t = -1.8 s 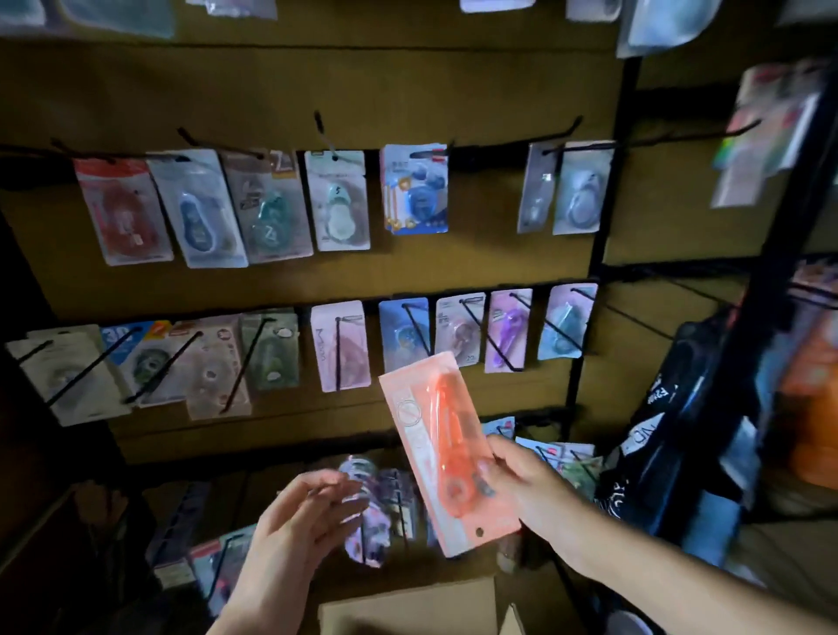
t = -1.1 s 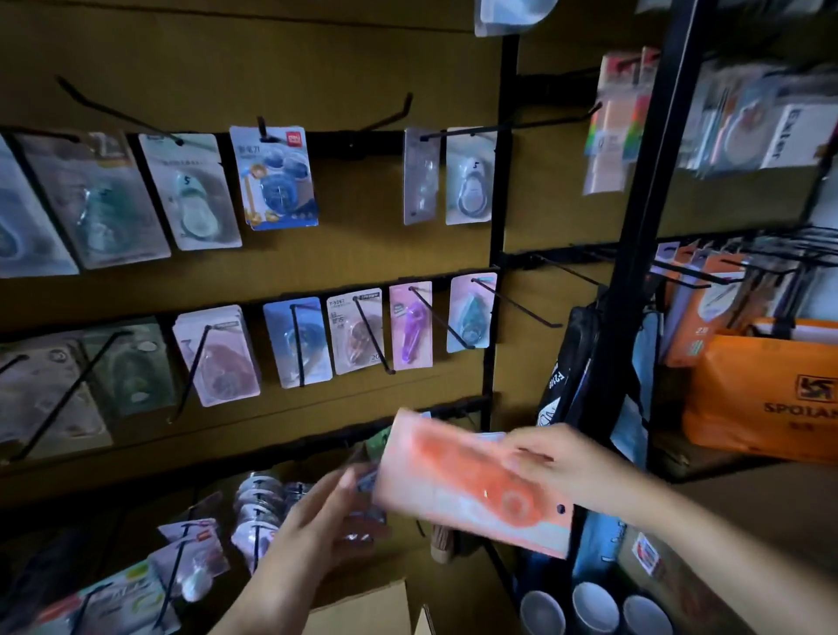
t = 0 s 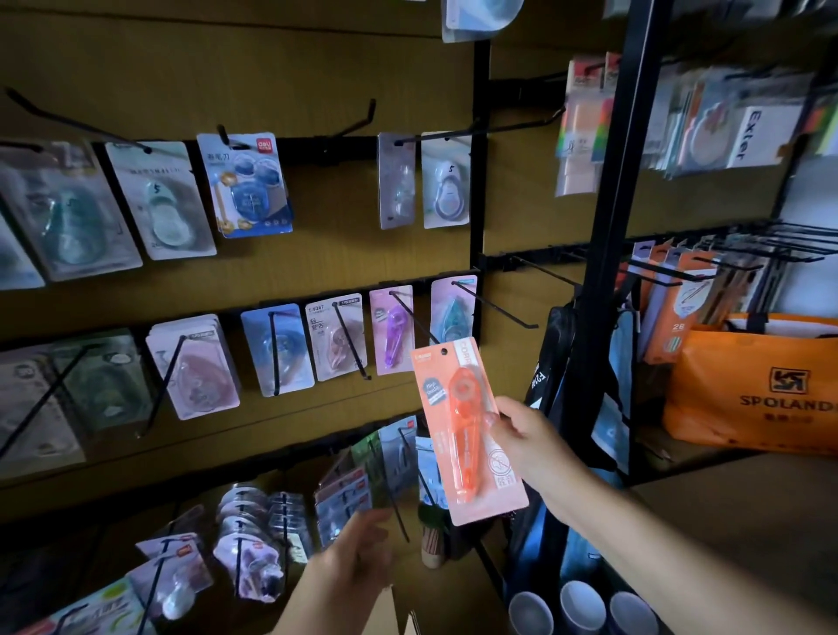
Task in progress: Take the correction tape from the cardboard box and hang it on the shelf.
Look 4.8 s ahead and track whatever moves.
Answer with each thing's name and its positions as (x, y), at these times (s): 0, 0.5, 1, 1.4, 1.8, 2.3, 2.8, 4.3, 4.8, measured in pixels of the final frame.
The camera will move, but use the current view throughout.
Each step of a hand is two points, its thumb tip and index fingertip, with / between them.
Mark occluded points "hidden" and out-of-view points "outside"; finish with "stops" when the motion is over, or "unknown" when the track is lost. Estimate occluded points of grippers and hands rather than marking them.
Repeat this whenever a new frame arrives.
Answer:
orange correction tape pack: (469, 431) (468, 419) (438, 377) (411, 333) (404, 335) stops
left hand: (389, 542)/(394, 508) (361, 511)/(368, 465) (343, 502)/(347, 459) (294, 486)/(298, 444) (266, 517)/(270, 481) outside outside outside outside
right hand: (484, 416)/(472, 425) (484, 406)/(470, 417) (449, 371)/(446, 385) (416, 328)/(416, 333) (428, 389)/(426, 394) outside outside outside outside

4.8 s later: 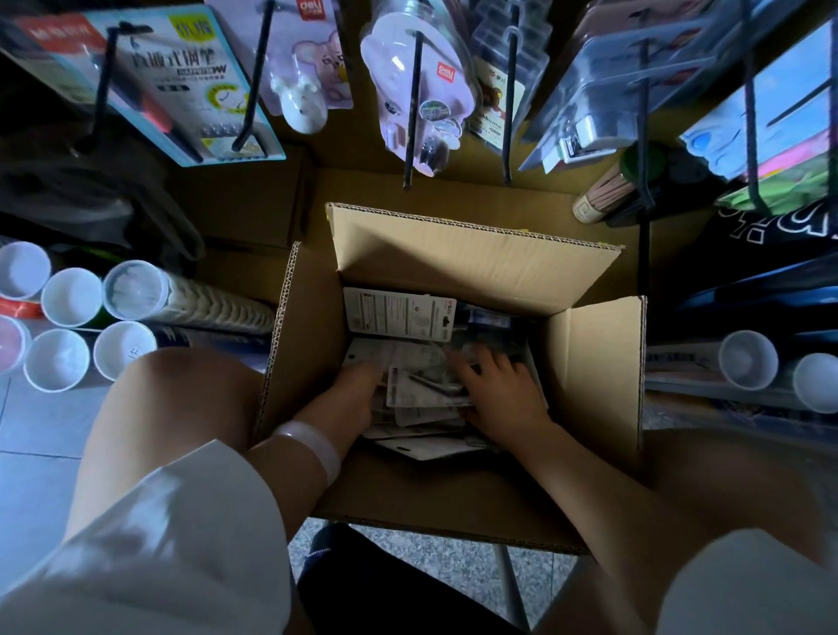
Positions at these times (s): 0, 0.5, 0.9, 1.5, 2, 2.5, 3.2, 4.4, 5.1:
orange correction tape pack: hidden hidden hidden (436, 346) (574, 356) hidden hidden hidden hidden
purple correction tape pack: hidden hidden hidden (378, 300) (451, 239) hidden hidden hidden hidden
left hand: (381, 369)/(399, 376) (374, 358)/(383, 358) (395, 346)/(417, 358) (381, 330)/(415, 339) (492, 391)/(527, 322) unknown
right hand: (459, 404)/(449, 340) (462, 380)/(457, 334) (434, 380)/(428, 323) (453, 386)/(455, 347) (559, 381)/(550, 387) unknown

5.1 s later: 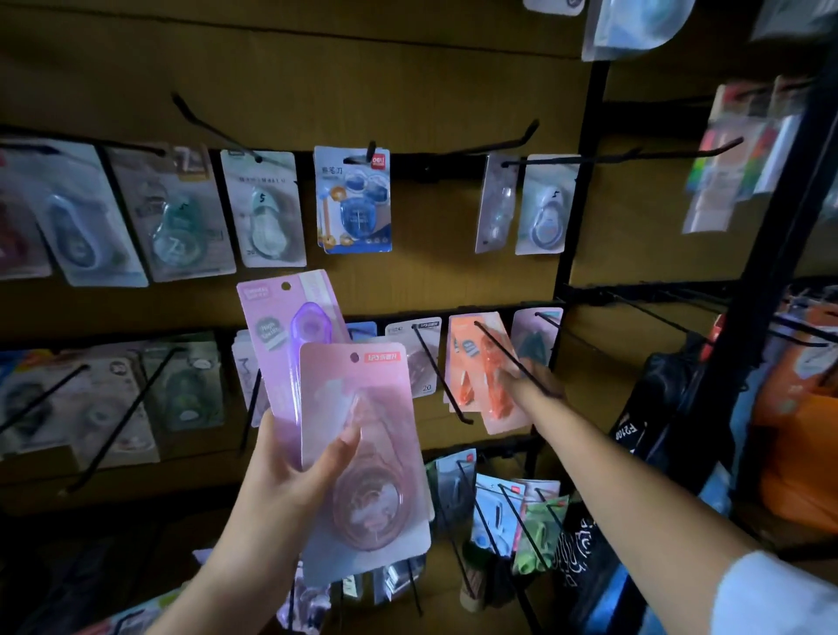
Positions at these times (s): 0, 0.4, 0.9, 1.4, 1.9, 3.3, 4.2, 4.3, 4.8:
orange correction tape pack: (498, 376) (478, 374) stops
pink correction tape pack: (364, 461) (323, 485) (197, 609) outside outside (391, 488) (691, 461) (688, 459) (679, 456)
purple correction tape pack: (299, 354) (238, 377) (90, 444) outside outside (288, 423) (507, 324) (501, 322) (502, 336)
green correction tape pack with blue and white card: hidden hidden (243, 395) (84, 500) outside outside (559, 377) (557, 376) (563, 386)
left hand: (352, 433)/(336, 403) (312, 443)/(294, 418) (235, 541)/(204, 478) outside/(61, 586) outside/(48, 601) (335, 452)/(371, 446) (517, 354)/(539, 304) (510, 352)/(535, 304) (506, 361)/(538, 318)
right hand: (496, 364)/(503, 370) (557, 350)/(541, 359) (275, 510)/(305, 497) (154, 612)/outside (191, 607)/(180, 617) (436, 462)/(410, 436) (707, 457)/(682, 436) (701, 458)/(678, 437) (697, 455)/(680, 436)

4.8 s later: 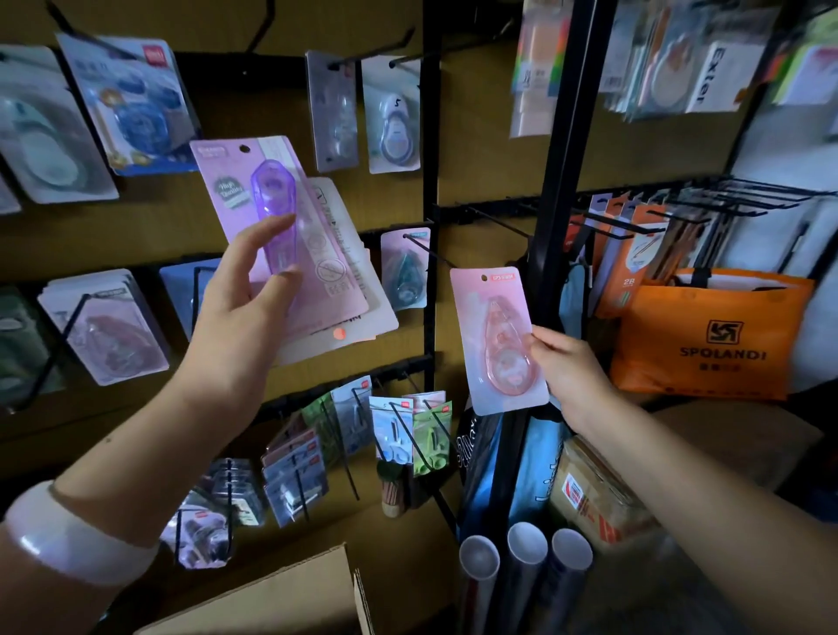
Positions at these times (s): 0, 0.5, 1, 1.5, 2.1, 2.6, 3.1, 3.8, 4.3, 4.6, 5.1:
pink correction tape pack: (499, 340) (461, 313) (419, 277) (396, 264) stops
purple correction tape pack: (280, 236) (286, 220) (263, 210) (242, 219) (77, 256) (30, 335) (282, 277) (432, 364) (425, 406) (417, 396) (421, 381)
green correction tape pack with blue and white card: (354, 281) (356, 267) (323, 245) (308, 254) (133, 381) outside outside (177, 408) (208, 419) stops
left hand: (297, 263)/(311, 213) (304, 253)/(320, 202) (269, 225)/(281, 177) (254, 236)/(256, 183) (55, 300)/outside outside outside (150, 407)/(124, 335) (181, 418)/(158, 343) (186, 417)/(155, 340) (185, 426)/(154, 347)
right hand: (524, 340)/(515, 326) (479, 315)/(475, 307) (439, 271)/(436, 272) (418, 325)/(417, 336) (159, 258)/(176, 265) (58, 344)/(73, 313) (309, 290)/(299, 271) (460, 365)/(452, 353) (461, 395)/(451, 385) (455, 390)/(442, 384) (458, 377)/(449, 365)

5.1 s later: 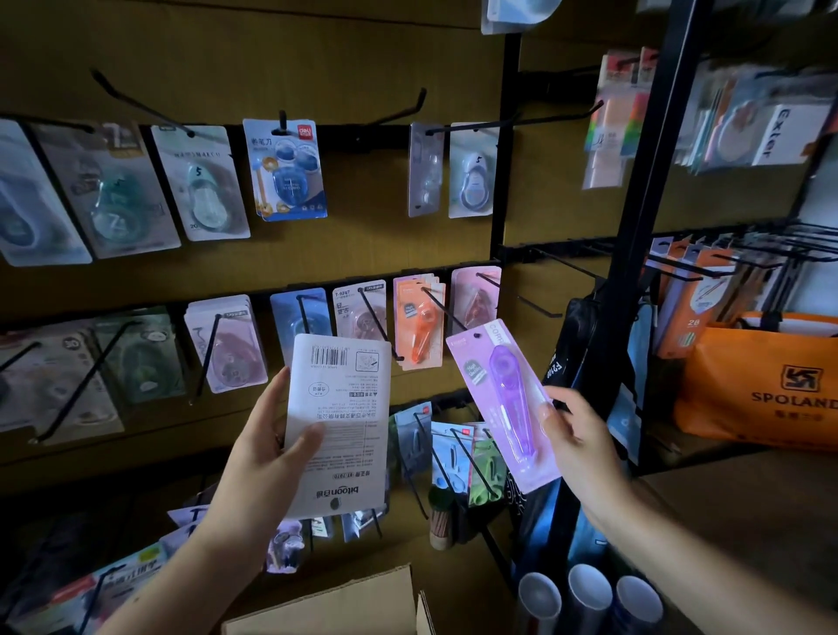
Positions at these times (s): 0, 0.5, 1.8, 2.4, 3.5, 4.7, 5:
purple correction tape pack: (507, 405) (462, 365) (427, 331) stops
green correction tape pack with blue and white card: (338, 424) (353, 413) (366, 459) (316, 470) outside outside outside
left hand: (318, 427)/(297, 360) (339, 411)/(322, 349) (284, 478)/(325, 490) (230, 461)/(253, 487) outside outside outside
right hand: (540, 403)/(531, 391) (487, 362)/(484, 360) (388, 420)/(377, 408) (348, 433)/(336, 436) outside outside/(17, 404) outside/(33, 438)

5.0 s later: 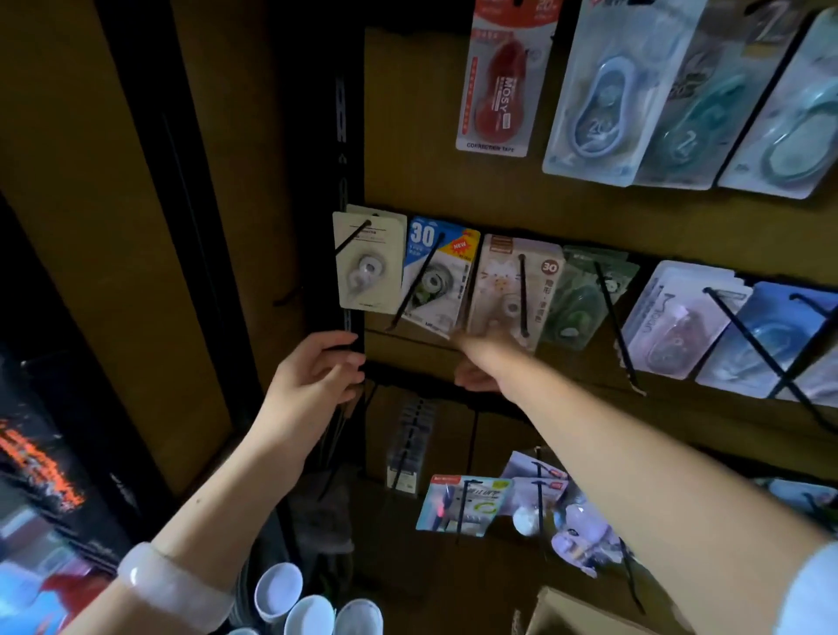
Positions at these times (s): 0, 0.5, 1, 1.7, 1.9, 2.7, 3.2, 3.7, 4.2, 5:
left hand: (349, 356)/(363, 335) (556, 565)/(569, 525) outside outside outside outside outside outside outside outside
right hand: (451, 329)/(463, 341) outside outside outside outside outside outside outside outside outside

